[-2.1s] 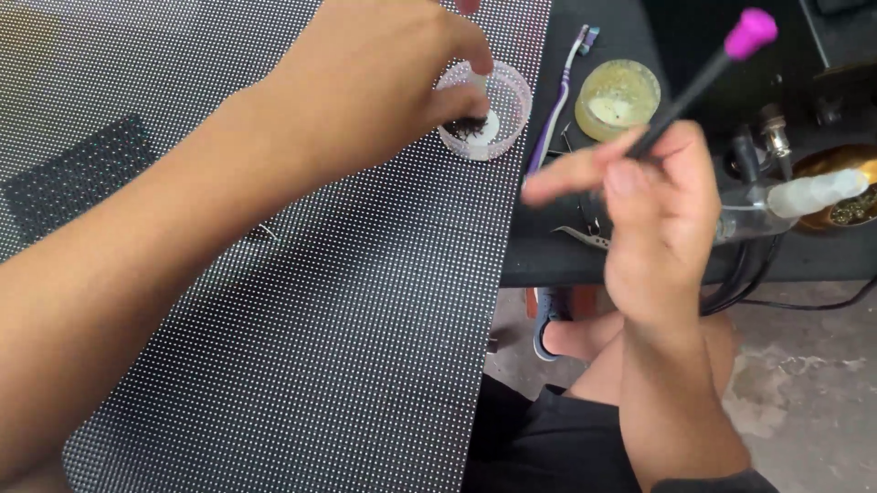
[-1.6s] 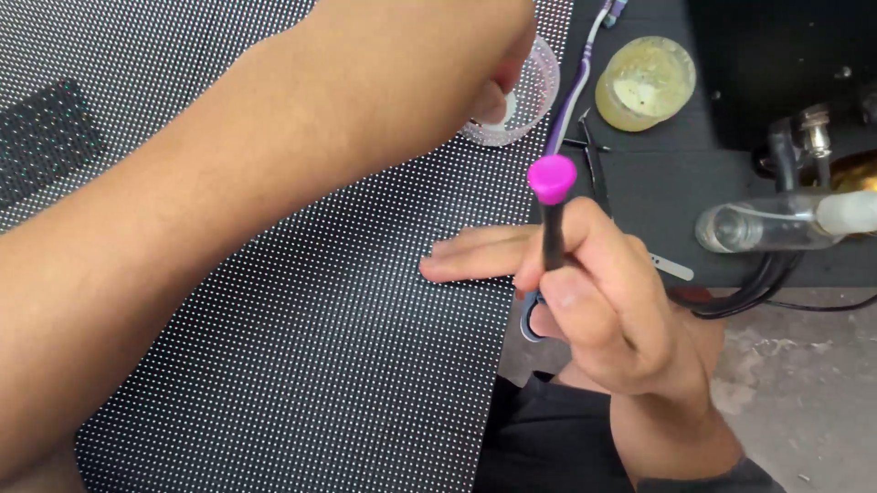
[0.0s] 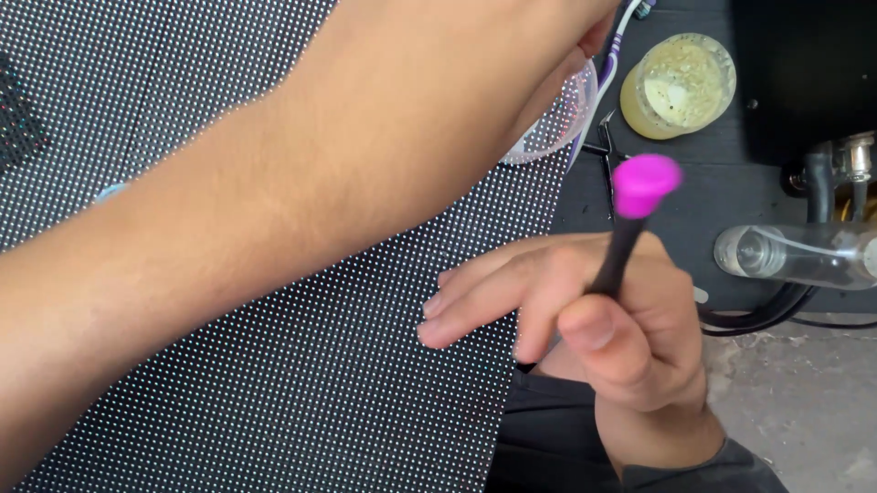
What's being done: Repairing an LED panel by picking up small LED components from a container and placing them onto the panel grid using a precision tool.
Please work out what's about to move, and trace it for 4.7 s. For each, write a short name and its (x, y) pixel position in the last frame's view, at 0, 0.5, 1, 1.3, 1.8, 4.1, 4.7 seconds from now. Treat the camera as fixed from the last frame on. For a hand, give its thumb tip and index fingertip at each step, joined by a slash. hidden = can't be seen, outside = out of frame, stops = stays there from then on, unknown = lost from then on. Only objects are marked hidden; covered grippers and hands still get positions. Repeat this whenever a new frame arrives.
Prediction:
black precision screwdriver with magenta cap: (611, 268) (581, 229) (617, 187) (599, 212) (600, 219) (523, 338) (532, 378)
right hand: (579, 307)/(539, 354) (560, 260)/(498, 331) (603, 218)/(501, 285) (581, 239)/(494, 316) (581, 238)/(497, 326) (494, 372)/(403, 368) (499, 414)/(399, 383)

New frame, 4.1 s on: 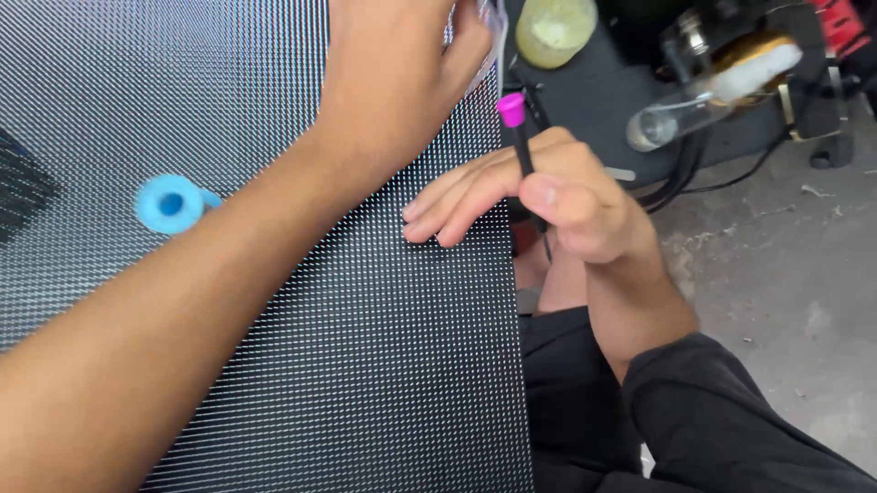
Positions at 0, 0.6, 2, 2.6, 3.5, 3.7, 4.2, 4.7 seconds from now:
black precision screwdriver with magenta cap: (526, 167) (542, 182) (562, 151) (559, 140) (547, 126) (545, 124) (627, 44) (693, 18)
right hand: (516, 186)/(444, 240) (529, 204)/(446, 246) (550, 166)/(472, 223) (550, 159)/(474, 215) (540, 130)/(468, 193) (539, 131)/(468, 189) (611, 63)/(528, 117) outside/(623, 100)

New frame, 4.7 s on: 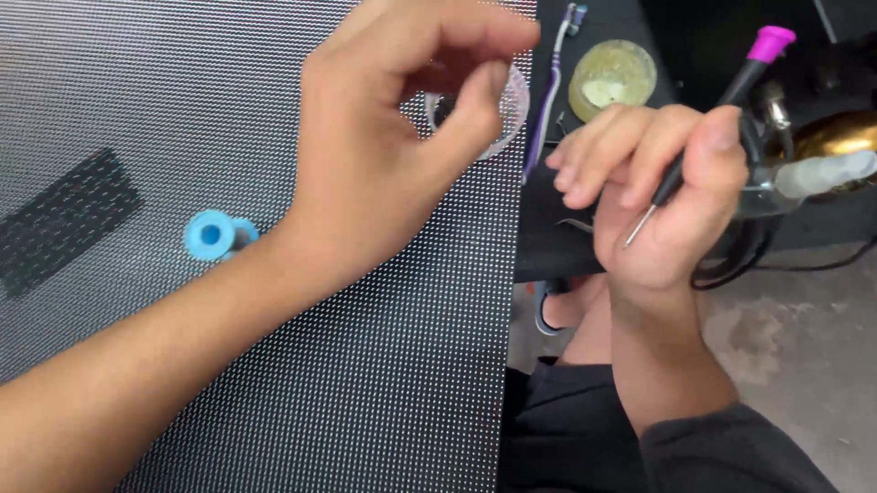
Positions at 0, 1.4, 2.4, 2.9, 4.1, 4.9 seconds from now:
black precision screwdriver with magenta cap: (703, 137) (549, 217) (612, 170) (633, 125) (594, 116) (592, 116)
left hand: (490, 70)/(521, 48) (423, 221)/(436, 198) (398, 177)/(414, 143) (458, 101)/(459, 108) (480, 67)/(511, 69) (478, 60)/(501, 55)
right hand: (728, 118)/(627, 205) (528, 222)/(527, 283) (597, 170)/(548, 229) (632, 111)/(539, 123) (588, 101)/(508, 133) (586, 99)/(509, 134)

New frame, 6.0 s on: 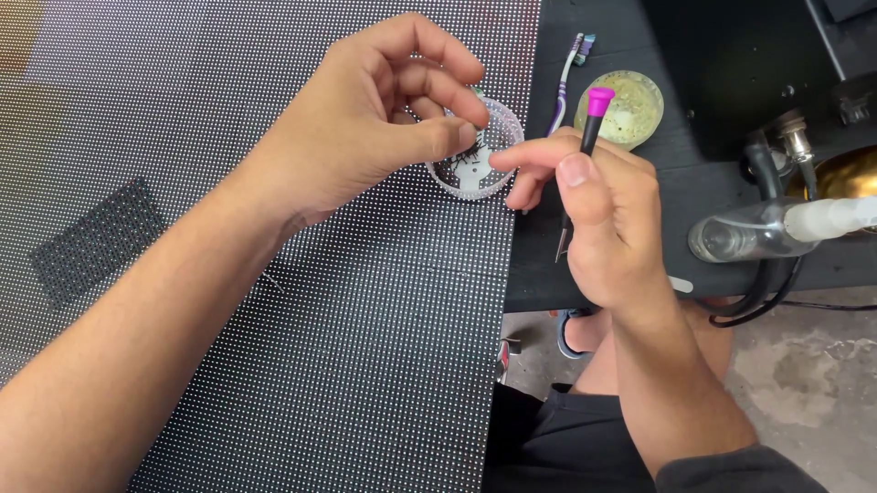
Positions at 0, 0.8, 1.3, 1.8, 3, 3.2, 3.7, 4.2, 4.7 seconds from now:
black precision screwdriver with magenta cap: (581, 164) (575, 168) (584, 172) (546, 227) (531, 243) (534, 241) (538, 236) (521, 254) (331, 197)
tiny black screw: hidden (482, 132) (450, 206) (422, 270) hidden hidden hidden hidden hidden
left hand: (470, 138)/(474, 83) (479, 130)/(470, 69) (416, 205)/(435, 146) (408, 270)/(397, 260) (425, 256)/(413, 286) (428, 262)/(427, 277) (413, 254)/(415, 271) (404, 228)/(398, 189) (361, 211)/(319, 130)
right hand: (570, 154)/(496, 163) (563, 160)/(492, 137) (575, 164)/(500, 165) (524, 234)/(464, 245) (510, 251)/(480, 279) (515, 249)/(482, 278) (518, 248)/(484, 275) (508, 271)/(509, 319) (457, 258)/(445, 262)

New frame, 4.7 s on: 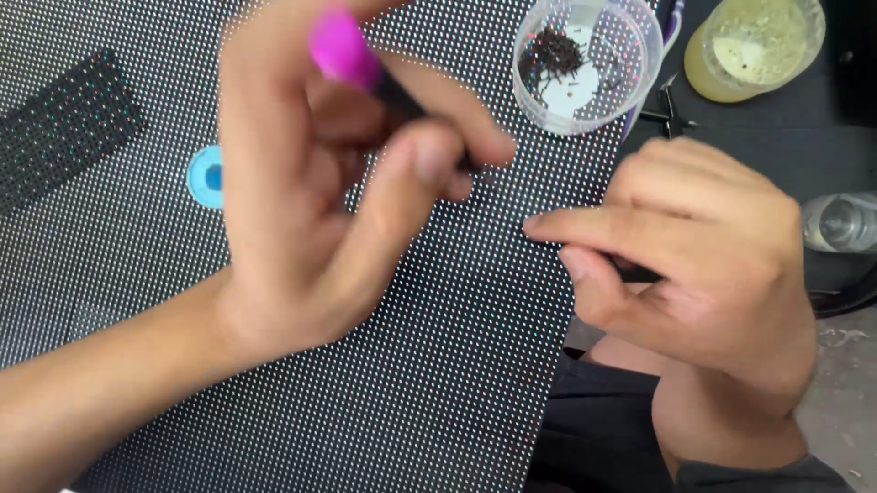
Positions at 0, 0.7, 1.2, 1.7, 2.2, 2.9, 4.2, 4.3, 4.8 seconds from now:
black precision screwdriver with magenta cap: (411, 112) (452, 135) (455, 139) (463, 152) hidden hidden hidden hidden hidden
left hand: (456, 142)/outside (479, 158)/(461, 44) (480, 156)/(472, 42) (490, 174)/(506, 72) (489, 205)/(537, 145) (484, 225)/(569, 184) (500, 207)/(560, 158) (502, 204)/(563, 155) (511, 205)/(566, 151)
right hand: (561, 225)/(536, 227) (542, 221)/(513, 226) (544, 223)/(516, 227) (545, 216)/(518, 229) (566, 212)/(526, 231) (547, 234)/(570, 235) (564, 211)/(527, 221) (566, 213)/(533, 226) (562, 216)/(534, 222)

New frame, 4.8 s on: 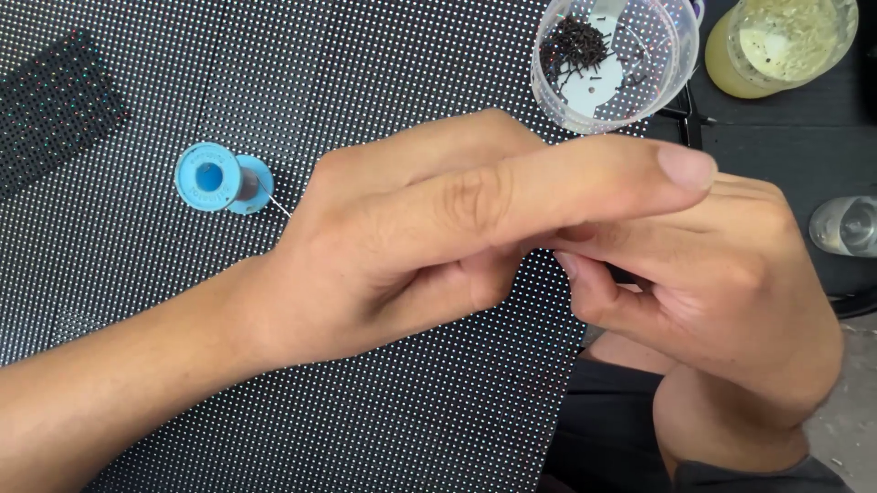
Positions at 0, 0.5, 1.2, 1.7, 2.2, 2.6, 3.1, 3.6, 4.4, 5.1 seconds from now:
left hand: (539, 222)/(608, 164) (526, 176)/(576, 119) (543, 203)/(598, 127) (532, 198)/(589, 119) (532, 200)/(600, 141) (536, 225)/(625, 183) (556, 254)/(632, 185) (543, 208)/(602, 149) (530, 205)/(603, 150) (424, 84)/outside
right hand: (580, 224)/(550, 230) (569, 231)/(542, 237) (567, 232)/(540, 238) (563, 240)/(538, 238) (574, 232)/(552, 236) (586, 225)/(603, 262) (572, 216)/(549, 235) (561, 244)/(546, 237) (564, 225)/(536, 235) (597, 213)/(561, 203)

